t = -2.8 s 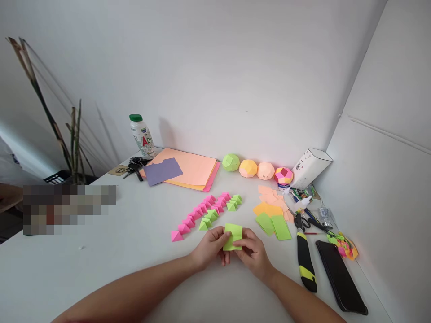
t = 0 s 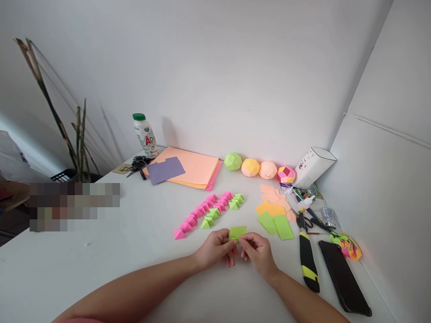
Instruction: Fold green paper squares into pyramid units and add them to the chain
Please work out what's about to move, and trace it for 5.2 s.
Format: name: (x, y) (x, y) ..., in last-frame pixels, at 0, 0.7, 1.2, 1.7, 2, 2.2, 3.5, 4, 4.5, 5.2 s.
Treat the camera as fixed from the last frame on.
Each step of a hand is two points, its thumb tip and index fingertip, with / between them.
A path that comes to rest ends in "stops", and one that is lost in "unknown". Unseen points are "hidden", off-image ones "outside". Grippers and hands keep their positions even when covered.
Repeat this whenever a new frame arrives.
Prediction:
green paper square: (238, 232) (237, 235) (237, 236) (237, 236) (237, 238) (237, 241) (239, 234) (237, 231) (239, 236) (239, 246)
left hand: (240, 239)/(236, 244) (238, 237)/(235, 242) (240, 242)/(236, 246) (241, 242)/(234, 247) (240, 246)/(234, 248) (239, 247)/(234, 250) (238, 238)/(227, 236) (236, 235)/(232, 232) (238, 236)/(236, 239) (238, 243)/(230, 241)
right hand: (241, 239)/(240, 243) (240, 239)/(238, 241) (240, 239)/(243, 249) (240, 239)/(243, 251) (238, 245)/(237, 247) (238, 248)/(239, 252) (241, 241)/(242, 245) (246, 241)/(245, 232) (243, 238)/(243, 239) (242, 240)/(249, 250)

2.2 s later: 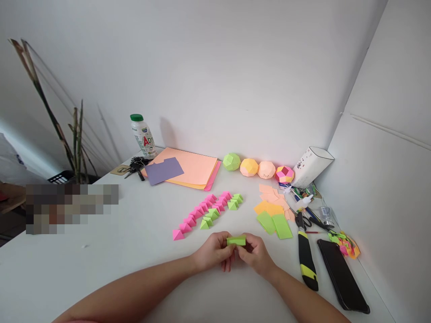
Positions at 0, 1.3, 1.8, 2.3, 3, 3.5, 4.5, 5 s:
green paper square: (236, 240) (237, 234) (236, 231) (238, 236) (238, 246) (235, 242) (239, 247) (239, 247)
left hand: (237, 247)/(233, 249) (237, 238)/(226, 236) (235, 234)/(231, 232) (236, 236)/(235, 239) (236, 242)/(229, 241) (237, 245)/(241, 233) (236, 244)/(242, 240) (237, 242)/(246, 241)
right hand: (237, 248)/(237, 252) (240, 241)/(241, 245) (244, 241)/(244, 232) (242, 238)/(241, 238) (241, 240)/(247, 249) (238, 242)/(240, 251) (239, 240)/(242, 245) (240, 240)/(245, 241)

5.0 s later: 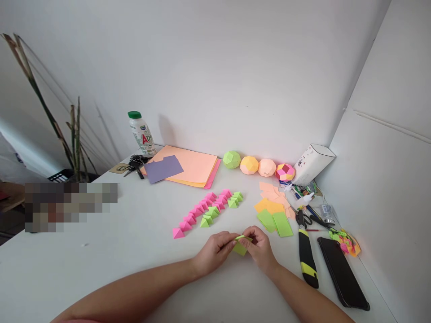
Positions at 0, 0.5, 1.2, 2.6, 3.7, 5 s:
green paper square: (240, 245) (240, 247) (238, 247) (237, 248) (237, 253) (236, 256)
left hand: (237, 240)/(246, 239) (238, 242)/(246, 244) (239, 243)/(238, 246) (238, 235)/(234, 239) (239, 239)/(231, 242) (237, 246)/(232, 247)
right hand: (240, 238)/(245, 239) (240, 239)/(242, 242) (241, 238)/(243, 245) (239, 238)/(236, 242) (238, 241)/(237, 250) (239, 248)/(242, 251)

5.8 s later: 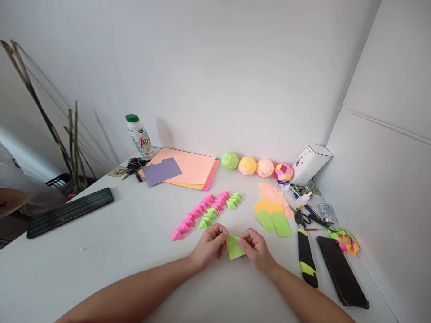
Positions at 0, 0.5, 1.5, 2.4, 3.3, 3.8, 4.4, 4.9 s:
left hand: (230, 230)/(225, 238) (228, 227)/(225, 231) (231, 231)/(224, 228) (231, 232)/(224, 233) (235, 242)/(236, 234) (235, 240)/(239, 236) (235, 242)/(243, 236) (236, 242)/(243, 247)
right hand: (239, 240)/(242, 245) (240, 237)/(240, 240) (242, 234)/(240, 232) (238, 241)/(243, 246) (238, 241)/(242, 253) (238, 239)/(243, 254) (239, 239)/(242, 243) (239, 237)/(238, 239)

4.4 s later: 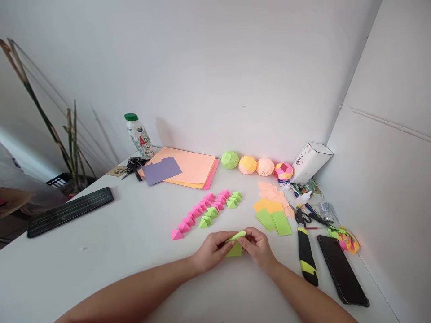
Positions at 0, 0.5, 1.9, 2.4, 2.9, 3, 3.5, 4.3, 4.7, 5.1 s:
left hand: (236, 241)/(243, 235) (237, 241)/(243, 246) (236, 242)/(244, 245) (237, 243)/(243, 248) (235, 242)/(242, 249) (235, 242)/(241, 251) (236, 242)/(240, 252) (237, 243)/(240, 252) (236, 240)/(237, 244) (236, 239)/(234, 244)

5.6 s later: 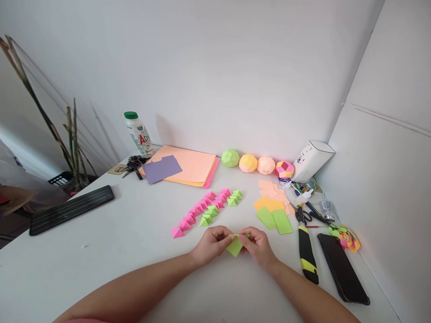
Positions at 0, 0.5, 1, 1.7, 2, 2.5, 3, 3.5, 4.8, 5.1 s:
green paper square: (235, 245) (234, 242) (233, 248) (235, 247) (233, 249) (233, 248) (233, 245) (233, 240) (238, 239) (238, 230)
left hand: (236, 236)/(232, 243) (227, 225)/(229, 233) (235, 237)/(231, 242) (234, 235)/(232, 240) (233, 239)/(230, 242) (233, 239)/(229, 242) (233, 236)/(227, 239) (231, 228)/(230, 236) (236, 240)/(234, 239) (232, 229)/(227, 231)

